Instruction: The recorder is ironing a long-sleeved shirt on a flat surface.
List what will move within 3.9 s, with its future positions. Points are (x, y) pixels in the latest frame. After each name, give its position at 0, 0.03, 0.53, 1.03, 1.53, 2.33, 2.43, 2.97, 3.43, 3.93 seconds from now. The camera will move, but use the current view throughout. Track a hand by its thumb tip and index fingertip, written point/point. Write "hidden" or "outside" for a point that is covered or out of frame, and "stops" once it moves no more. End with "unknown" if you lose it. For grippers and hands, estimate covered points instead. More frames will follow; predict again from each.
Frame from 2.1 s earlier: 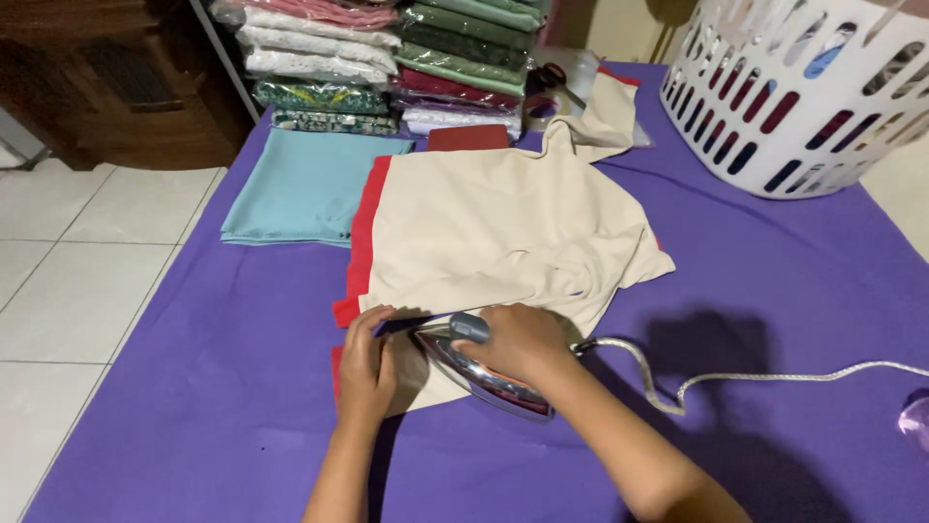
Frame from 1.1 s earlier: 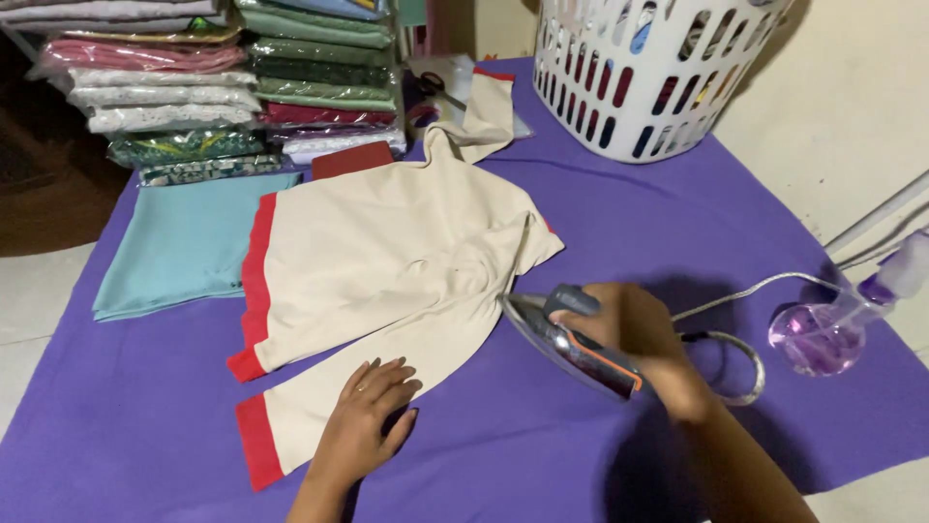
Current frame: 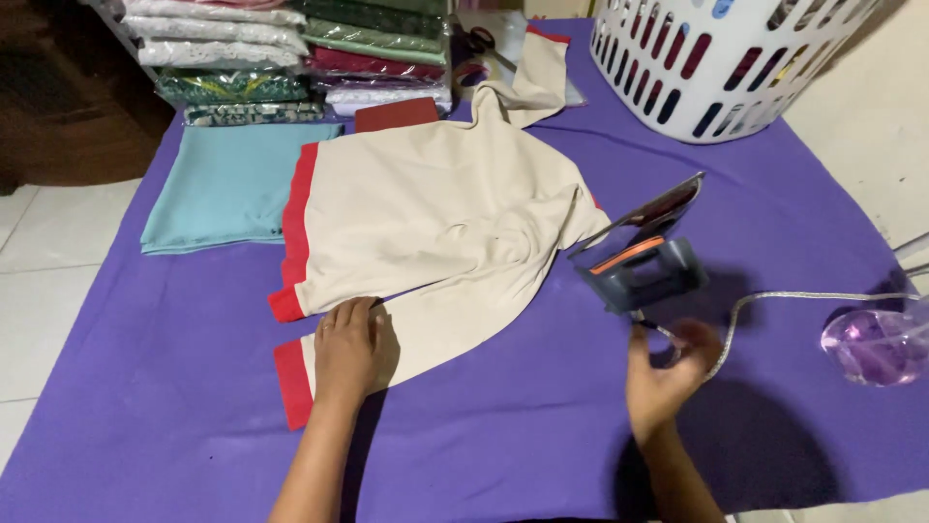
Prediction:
cream long-sleeved shirt with red trim: (443, 211) (441, 211) (445, 218) (447, 215) (446, 207) (451, 187) stops
left hand: (379, 320)/(370, 298) (376, 320)/(369, 298) (381, 362)/(367, 354) (380, 408)/(397, 384) (436, 364)/(436, 352) (469, 208)/(457, 212) (471, 255)/(455, 253) (465, 302)/(467, 307) (447, 282)/(442, 285) (441, 280)/(434, 282)
right hand: (641, 324)/(692, 321) (618, 332)/(655, 327) (500, 339)/(511, 342) (485, 332)/(493, 338) (528, 365)/(528, 359) (523, 324)/(522, 316) (524, 324)/(521, 318) (521, 323)/(522, 323) (529, 317)/(532, 324) (501, 358)/(508, 321)

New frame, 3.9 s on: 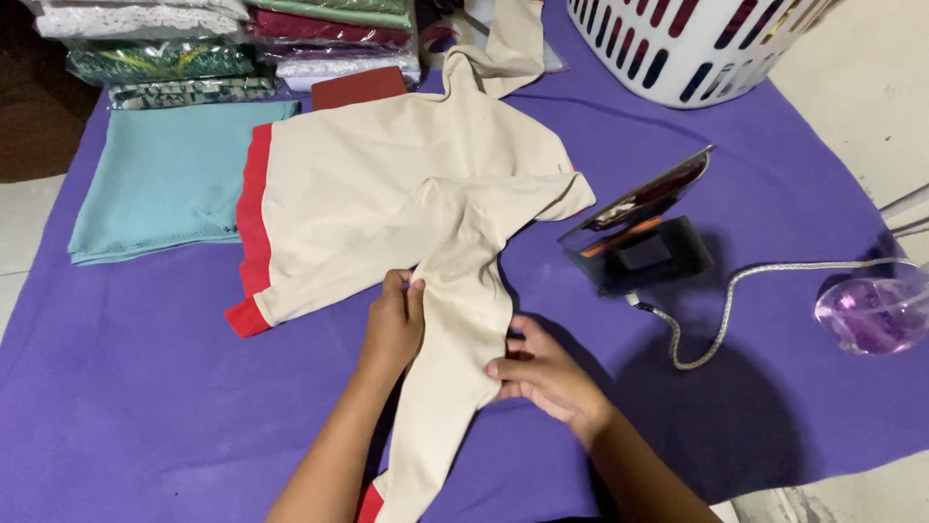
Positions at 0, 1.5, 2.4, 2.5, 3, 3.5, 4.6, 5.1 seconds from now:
cream long-sleeved shirt with red trim: (418, 177) (428, 186) (425, 186) (426, 185) (426, 189) (425, 187) (436, 188) (432, 184)
left hand: (420, 282)/(413, 285) (434, 376)/(432, 350) (435, 342)/(424, 342) (433, 349)/(424, 349) (461, 283)/(450, 282) (453, 217)/(434, 240) (454, 241)/(438, 256) (461, 247)/(448, 265)
right hand: (491, 365)/(496, 321) (490, 460)/(495, 455) (522, 260)/(537, 268) (522, 262)/(539, 272) (522, 274)/(520, 276) (515, 312)/(523, 299) (532, 282)/(536, 277) (528, 286)/(526, 282)

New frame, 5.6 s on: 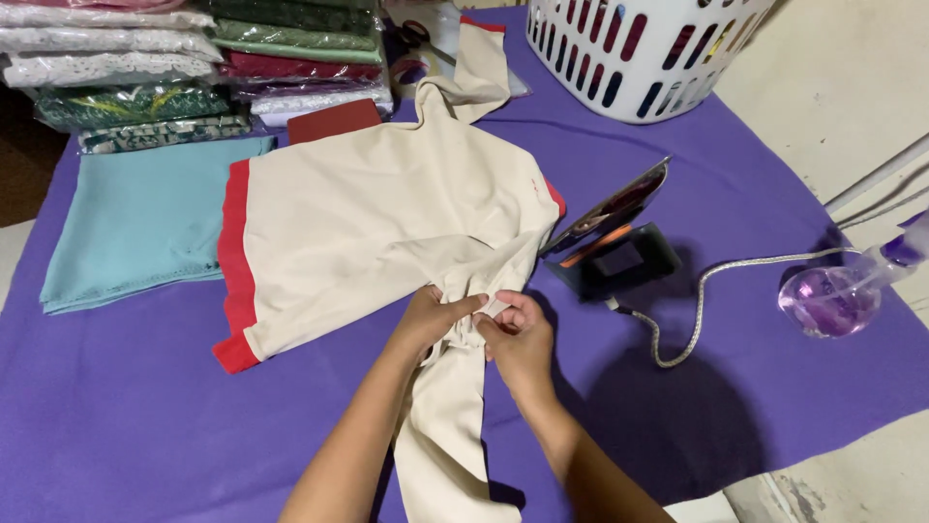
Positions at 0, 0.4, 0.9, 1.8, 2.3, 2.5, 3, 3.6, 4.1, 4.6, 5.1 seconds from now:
cream long-sleeved shirt with red trim: (402, 215) (402, 216) (402, 216) (408, 215) (401, 217) (406, 229) (394, 237) (396, 230) (397, 223) (383, 245) (387, 243)
left hand: (482, 300)/(476, 299) (486, 302)/(486, 300) (448, 267)/(454, 277) (419, 229)/(406, 220) (500, 495)/(501, 441) (480, 514)/(486, 477) (420, 400)/(415, 382) (414, 311)/(399, 314) (490, 499)/(463, 438) (416, 448)/(411, 435) (406, 378)/(404, 381)
right hand: (477, 318)/(494, 297) (496, 303)/(495, 305) (536, 304)/(533, 303) (512, 238)/(518, 241) (487, 206)/(494, 209) (498, 242)/(505, 243) (510, 346)/(516, 342) (494, 387)/(500, 398) (499, 378)/(480, 370) (514, 391)/(500, 390) (499, 419)/(488, 410)

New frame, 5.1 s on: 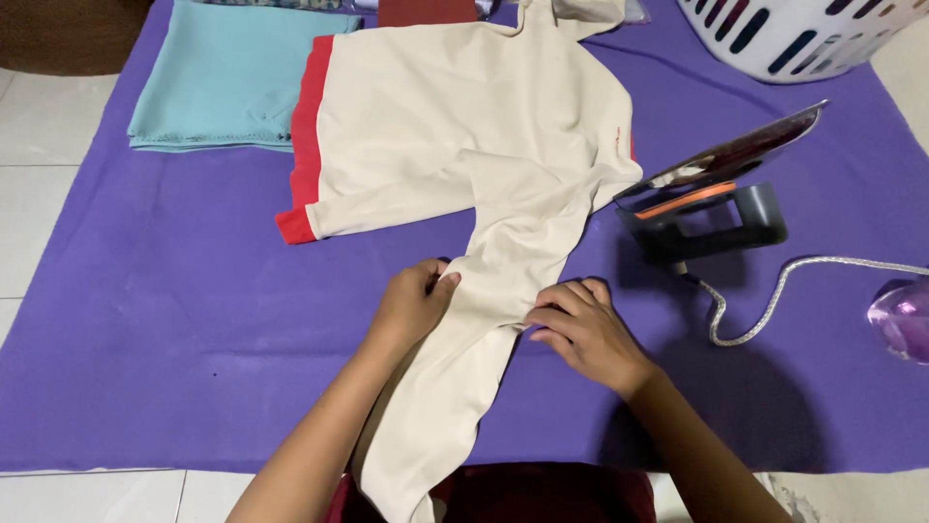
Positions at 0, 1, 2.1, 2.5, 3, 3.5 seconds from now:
cream long-sleeved shirt with red trim: (473, 131) (469, 127) (498, 122) (490, 122) (486, 126) (482, 120)
grey and orange clothes iron: (705, 199) (705, 199) (705, 199) (705, 199) (655, 239) (585, 303)
left hand: (458, 274)/(454, 278) (450, 267)/(443, 267) (521, 401)/(522, 391) (506, 237)/(486, 238) (488, 167)/(488, 153) (467, 208)/(456, 206)
right hand: (539, 336)/(532, 324) (526, 374)/(512, 362) (576, 253)/(583, 268) (688, 258)/(711, 262) (640, 226)/(687, 223) (566, 294)/(589, 295)

